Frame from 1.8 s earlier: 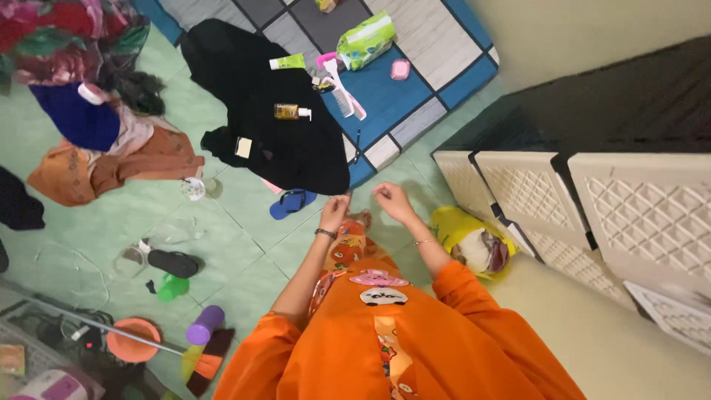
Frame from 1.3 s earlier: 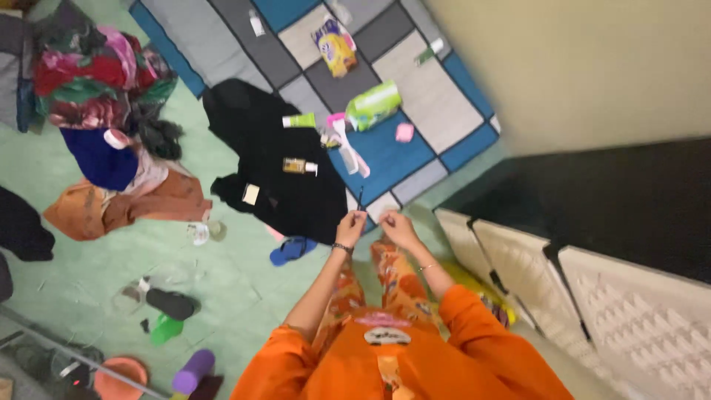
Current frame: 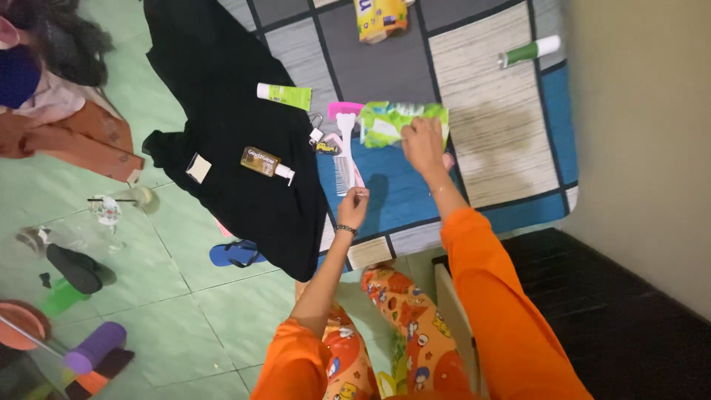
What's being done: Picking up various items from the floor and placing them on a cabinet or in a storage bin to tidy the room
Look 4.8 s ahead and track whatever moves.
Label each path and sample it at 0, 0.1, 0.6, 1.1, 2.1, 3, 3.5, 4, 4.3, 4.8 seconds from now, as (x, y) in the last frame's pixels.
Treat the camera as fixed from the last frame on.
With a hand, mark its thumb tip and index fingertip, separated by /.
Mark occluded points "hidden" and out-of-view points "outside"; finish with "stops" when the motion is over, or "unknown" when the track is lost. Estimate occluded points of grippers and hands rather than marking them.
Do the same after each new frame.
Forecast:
green sanitary pad pack: (402, 123) (398, 140) (382, 260) outside hidden hidden hidden hidden hidden hidden
left hand: (365, 193)/(365, 190) (367, 188)/(365, 186) (328, 221)/(329, 209) outside unknown
right hand: (406, 133)/(405, 133) (403, 148)/(403, 145) (392, 314)/(400, 322) outside unknown

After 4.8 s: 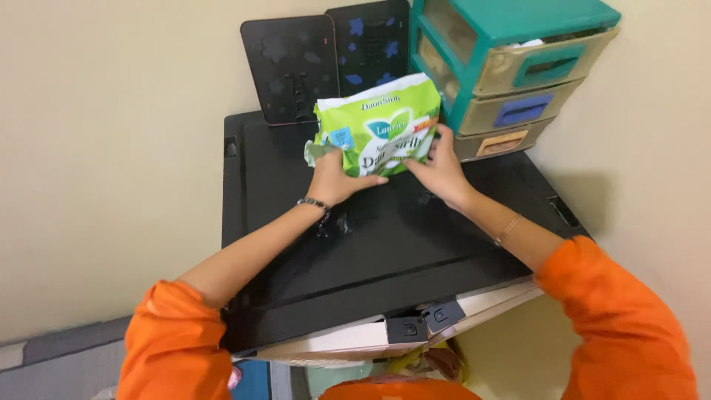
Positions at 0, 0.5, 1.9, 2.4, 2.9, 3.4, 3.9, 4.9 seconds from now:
green sanitary pad pack: (378, 128) (382, 96) (379, 96) (382, 92) (367, 104) (306, 189) hidden hidden
left hand: (379, 182)/(352, 161) (379, 134)/(363, 122) (343, 147)/(333, 149) (358, 124)/(319, 85) (310, 121)/(281, 85) (224, 287)/(220, 272) outside outside
right hand: (404, 164)/(428, 128) (394, 131)/(426, 93) (337, 61)/(340, 64) (347, 98)/(342, 74) (340, 132)/(326, 106) (261, 277)/(247, 267) outside outside

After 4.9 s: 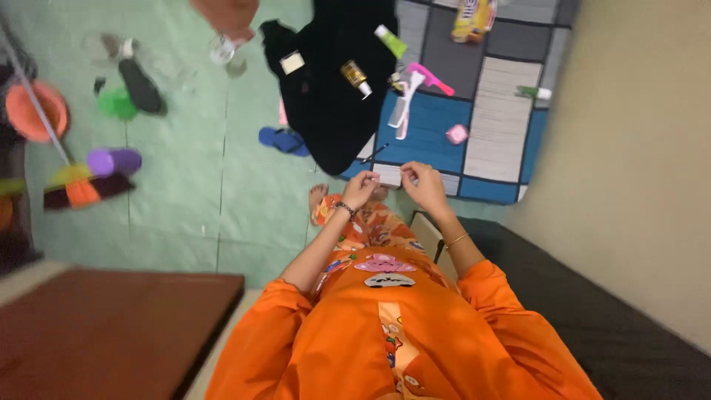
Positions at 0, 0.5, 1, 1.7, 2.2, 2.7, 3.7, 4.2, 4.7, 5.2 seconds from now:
white and pink lotion bottle: hidden hidden hidden hidden (499, 41) (499, 41) (498, 10) (493, 20) (454, 106) (396, 174)
yellow and purple tissue pack: (473, 19) (473, 19) (473, 19) (473, 19) (473, 19) (473, 19) (432, 31) (425, 30) stops
left hand: (377, 180)/(378, 176) (324, 191)/(327, 186) (326, 171)/(328, 169) (360, 187)/(363, 186) (401, 153)/(402, 151) (436, 103)/(437, 102) (416, 68)/(401, 62) (419, 83)/(412, 81) (427, 129)/(424, 124) (397, 166)/(397, 157)
right hand: (402, 174)/(403, 169) (365, 169)/(365, 164) (355, 176)/(357, 169) (387, 217)/(389, 213) (427, 165)/(429, 163) (463, 106)/(467, 106) (464, 37)/(468, 41) (461, 53)/(468, 50) (422, 146)/(424, 137) (399, 171)/(403, 162)

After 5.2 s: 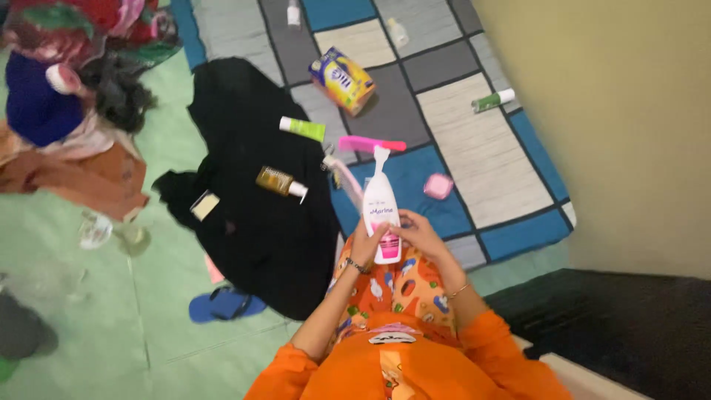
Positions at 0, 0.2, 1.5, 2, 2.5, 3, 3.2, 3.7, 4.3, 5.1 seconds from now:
white and pink lotion bottle: (382, 218) (375, 243) hidden hidden hidden hidden hidden hidden hidden hidden
left hand: (387, 224)/(380, 213) (384, 234)/(376, 224) (539, 203)/(491, 159) unknown
right hand: (394, 227)/(392, 213) (390, 242)/(387, 226) unknown

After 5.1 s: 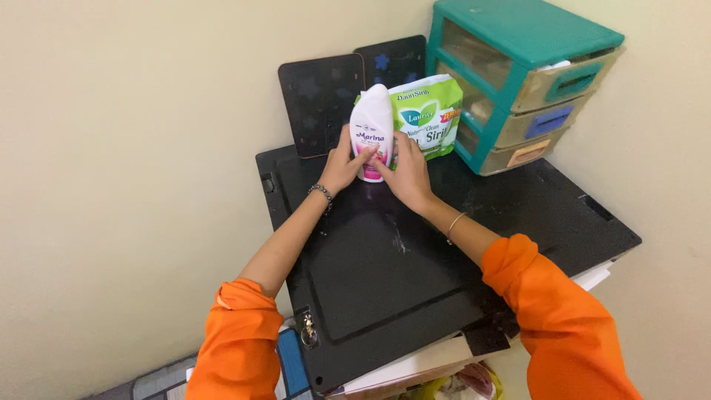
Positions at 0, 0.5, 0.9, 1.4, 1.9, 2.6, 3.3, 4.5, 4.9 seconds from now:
white and pink lotion bottle: (371, 133) (370, 135) (369, 139) (368, 150) (397, 203) hidden hidden hidden hidden
left hand: (375, 147)/(362, 127) (375, 154)/(352, 132) (381, 164)/(348, 137) (382, 189)/(356, 159) (381, 322)/(346, 294) outside outside outside outside
right hand: (373, 161)/(392, 134) (373, 165)/(394, 132) (376, 183)/(388, 146) (381, 210)/(375, 167) (382, 335)/(363, 301) outside outside outside outside

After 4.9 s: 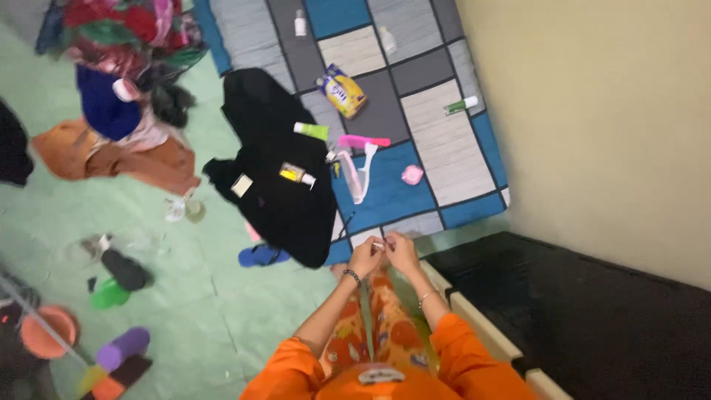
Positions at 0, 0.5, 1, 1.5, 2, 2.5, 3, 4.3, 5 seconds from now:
pink compact case: (412, 174) (412, 174) (419, 172) (411, 184) (397, 189) (371, 226) (351, 237) (424, 274) (355, 288)
left hand: (382, 249)/(383, 242) (404, 200)/(402, 198) (410, 181)/(405, 172) (406, 188)/(397, 187) (396, 194)/(388, 186) (371, 239)/(369, 220) (341, 249)/(334, 236) (393, 248)/(396, 225) (323, 248)/(327, 211)
right hand: (385, 242)/(386, 233) (407, 194)/(415, 189) (419, 172)/(434, 167) (410, 183)/(417, 181) (401, 189)/(401, 188) (374, 220)/(370, 208) (365, 239)/(361, 215) (435, 292)/(442, 250) (358, 329)/(379, 295)

